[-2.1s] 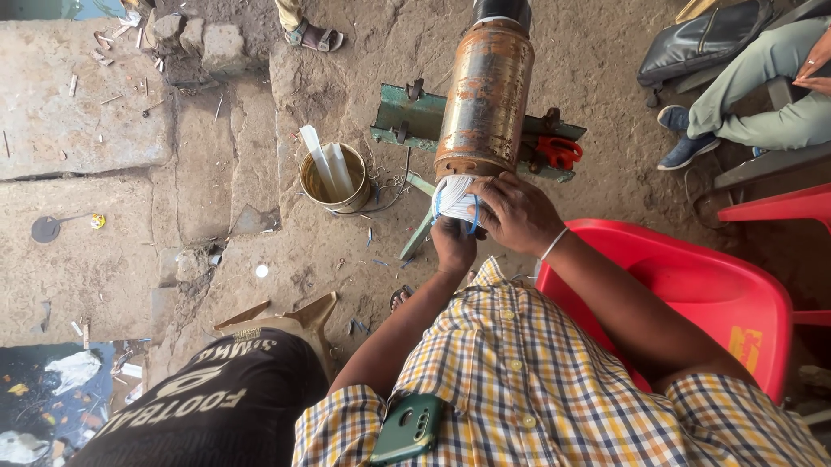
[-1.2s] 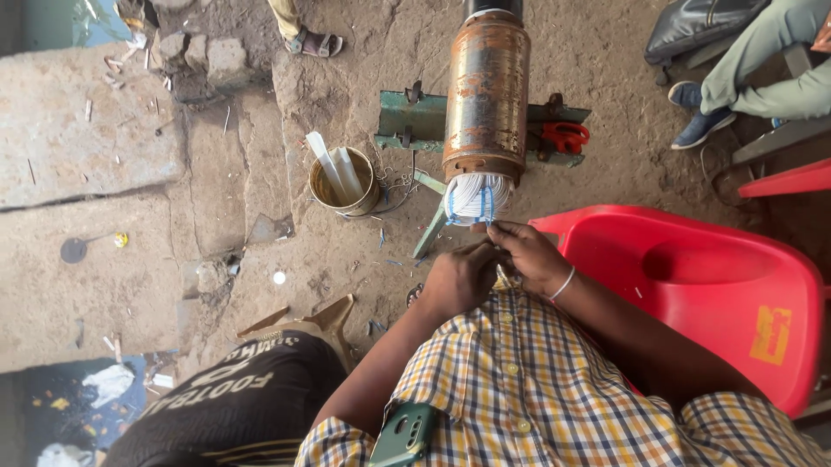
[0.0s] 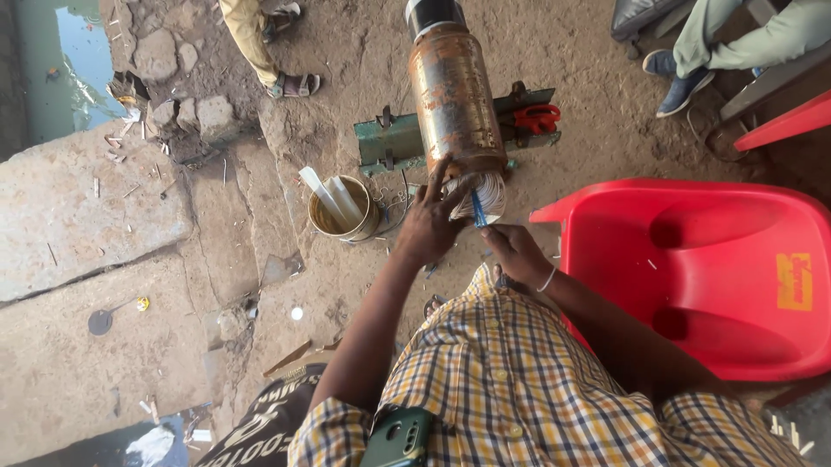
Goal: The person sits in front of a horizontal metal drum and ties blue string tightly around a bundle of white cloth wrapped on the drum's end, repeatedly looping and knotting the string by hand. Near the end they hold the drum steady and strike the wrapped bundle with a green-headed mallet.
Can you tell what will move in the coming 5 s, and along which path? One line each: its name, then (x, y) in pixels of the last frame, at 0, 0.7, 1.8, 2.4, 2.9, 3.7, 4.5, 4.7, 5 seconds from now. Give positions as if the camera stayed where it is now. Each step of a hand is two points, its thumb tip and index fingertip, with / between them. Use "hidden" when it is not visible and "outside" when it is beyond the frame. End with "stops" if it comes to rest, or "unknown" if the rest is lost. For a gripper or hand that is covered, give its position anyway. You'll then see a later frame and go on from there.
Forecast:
blue string: (479, 213) (485, 218) (461, 192) (463, 201) (472, 211) (473, 205) (456, 188) (460, 196) (465, 204)
left hand: (474, 224)/(477, 172) (473, 219)/(479, 199) (463, 230)/(467, 216) (472, 246)/(477, 233) (463, 188)/(465, 181) (467, 226)/(474, 206) (457, 221)/(452, 216) (461, 230)/(455, 225) (460, 239)/(468, 228)
right hand: (486, 230)/(488, 246) (493, 225)/(498, 248) (485, 166)/(484, 171) (472, 186)/(471, 190) (480, 224)/(479, 222) (480, 224)/(478, 222) (475, 215)/(471, 212) (472, 218)/(469, 215) (473, 224)/(470, 221)

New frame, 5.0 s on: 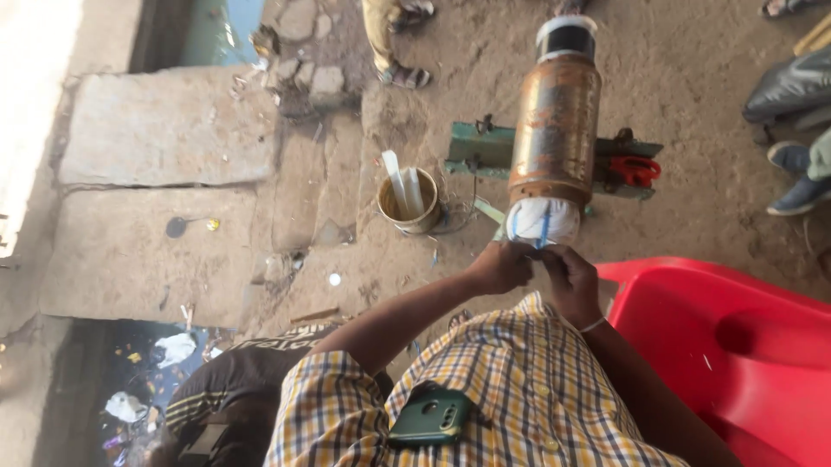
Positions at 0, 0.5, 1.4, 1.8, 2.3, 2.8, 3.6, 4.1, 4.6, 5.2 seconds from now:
red-handled scissors: (628, 170) (628, 170) (628, 170) (628, 170) (628, 170) (628, 170) (628, 170) (628, 170) (666, 177) (643, 280)
blue string: (543, 236) (541, 238) (560, 220) (559, 219) (543, 215) (547, 240) (583, 247) (559, 258) (530, 247) (533, 249)
left hand: (526, 267)/(537, 260) (533, 250)/(539, 258) (563, 266)/(574, 254) (566, 258)/(574, 241) (555, 241)/(538, 235) (514, 275)/(512, 261) (584, 287)/(588, 284) (549, 261)/(544, 265) (532, 254)/(529, 259) (534, 261)/(531, 266)
right hand: (545, 257)/(543, 253) (532, 261)/(534, 256) (582, 262)/(584, 262) (580, 245)/(579, 238) (558, 240)/(561, 233) (573, 246)/(581, 252) (593, 255)/(617, 276) (668, 170)/(674, 166) (691, 186)/(692, 172) (680, 295)/(657, 294)

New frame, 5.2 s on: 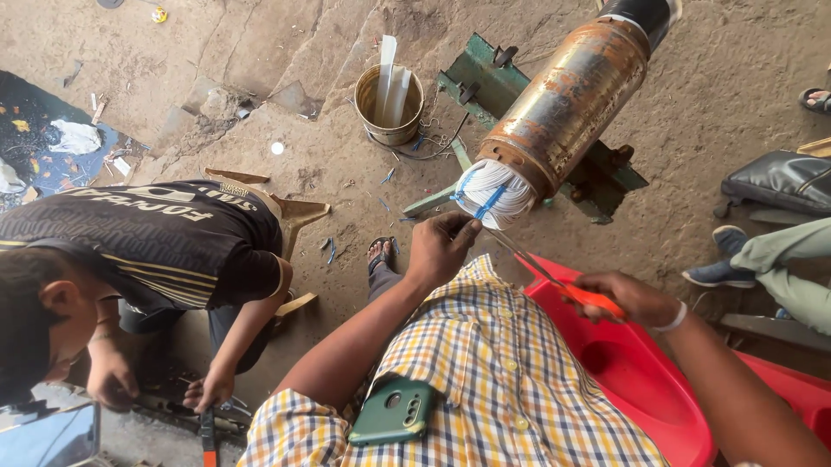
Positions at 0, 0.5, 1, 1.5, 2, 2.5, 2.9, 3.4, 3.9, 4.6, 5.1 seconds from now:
red-handled scissors: (561, 285) (513, 240) (647, 252) (589, 181) (611, 191) stops
blue string: (483, 211) (489, 210) (441, 238) (451, 244) (489, 253) (552, 219) (535, 213) (530, 214) (541, 239) (526, 222) (530, 225)
left hand: (479, 224)/(473, 227) (483, 221)/(484, 215) (441, 241)/(443, 237) (450, 248)/(452, 246) (484, 253)/(484, 253) (486, 223)/(490, 225) (477, 252)/(482, 223) (484, 225)/(480, 230) (514, 262)/(513, 267) (479, 216)/(484, 218) (479, 223)/(476, 229)
right hand: (581, 311)/(564, 300) (536, 260)/(512, 252) (659, 279)/(642, 266) (607, 180)/(607, 177) (495, 273)/(497, 253) (570, 230)/(574, 227) (538, 217)/(540, 214) (529, 216)/(536, 209) (524, 268)/(522, 265) (550, 233)/(539, 246) (545, 216)/(536, 225)

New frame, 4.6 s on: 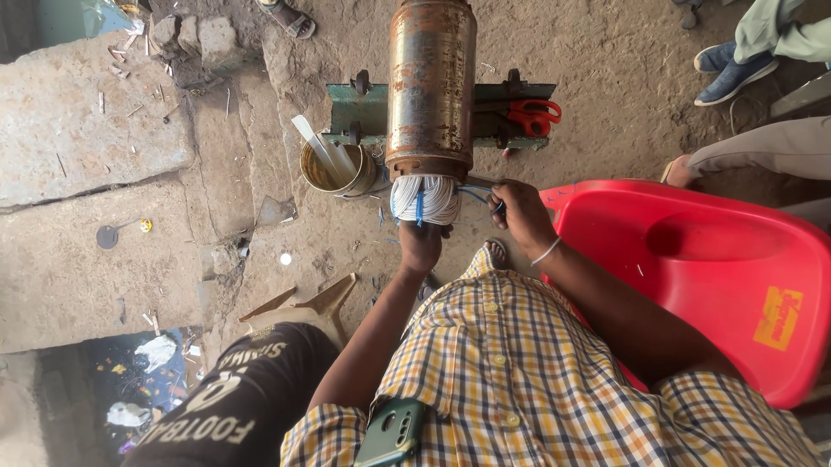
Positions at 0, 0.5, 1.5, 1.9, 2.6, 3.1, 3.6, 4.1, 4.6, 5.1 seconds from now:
blue string: (475, 192) (477, 194) (479, 209) (497, 208) (455, 207) (435, 194) (462, 186) (493, 178) (494, 197) (497, 189)
left hand: (438, 214)/(442, 212) (436, 223)/(438, 229) (483, 247)/(488, 238) (464, 220)/(471, 207) (462, 222)/(433, 188) (416, 208)/(401, 166) (443, 201)/(433, 179) (475, 188)/(482, 176) (479, 209)/(479, 163) (484, 205)/(490, 159)
right hand: (498, 188)/(497, 204) (483, 178)/(482, 190) (480, 206)/(474, 217) (490, 202)/(486, 208) (466, 206)/(470, 197) (456, 201)/(469, 196) (469, 203)/(478, 194) (499, 189)/(516, 179) (480, 218)/(498, 214) (499, 212)/(504, 202)

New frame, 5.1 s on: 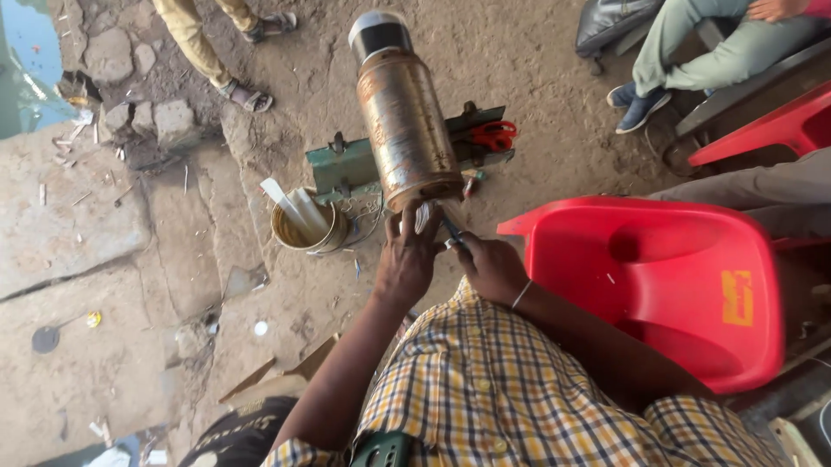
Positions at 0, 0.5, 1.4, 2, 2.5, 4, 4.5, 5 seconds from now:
blue string: (451, 231) (463, 227) (462, 220) (472, 213) (467, 224) (453, 233) (466, 232) (471, 224)
left hand: (441, 246)/(439, 206) (443, 242)/(444, 200) (451, 230)/(451, 189) (473, 204)/(485, 174) (455, 223)/(462, 209) (470, 280)/(476, 267) (474, 285)/(476, 274) (476, 286)/(479, 272)
right hand: (456, 251)/(459, 242) (463, 239)/(461, 233) (465, 241)/(464, 246) (473, 220)/(474, 241) (477, 230)/(480, 253) (467, 251)/(453, 239) (481, 242)/(468, 242) (488, 238)/(480, 239)

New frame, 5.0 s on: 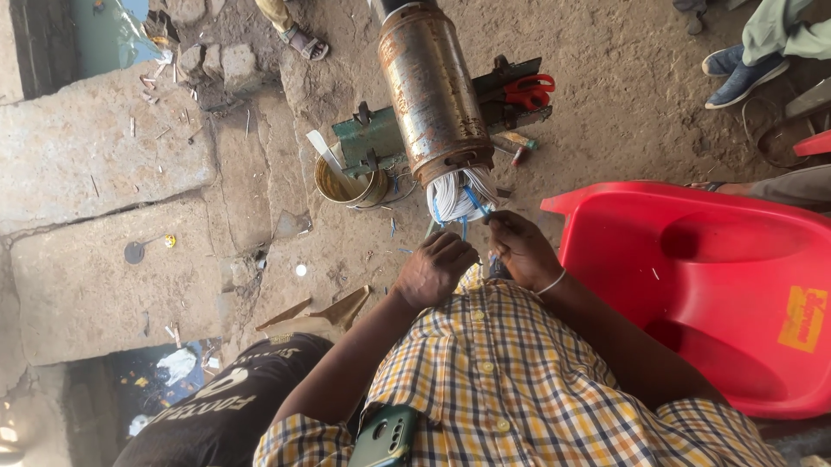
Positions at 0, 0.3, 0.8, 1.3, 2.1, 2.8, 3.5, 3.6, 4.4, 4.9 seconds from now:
blue string: (476, 208) (469, 218) (487, 206) (485, 204) (485, 203) (487, 201) (473, 208) (473, 210) (461, 211) (458, 211)
left hand: (467, 270)/(472, 257) (480, 263)/(483, 259) (472, 227)/(479, 204) (473, 222)/(471, 215) (472, 225)/(478, 211) (469, 220)/(471, 213) (465, 220)/(467, 217) (465, 220)/(471, 206) (447, 231)/(454, 229) (448, 209)/(452, 221)
right hand: (496, 223)/(488, 223) (480, 230)/(474, 224) (477, 230)/(477, 231) (475, 223)/(476, 224) (479, 223)/(477, 222) (481, 220)/(482, 216) (477, 226)/(475, 222) (474, 224)/(473, 223) (470, 225)/(468, 221) (461, 219)/(460, 222)

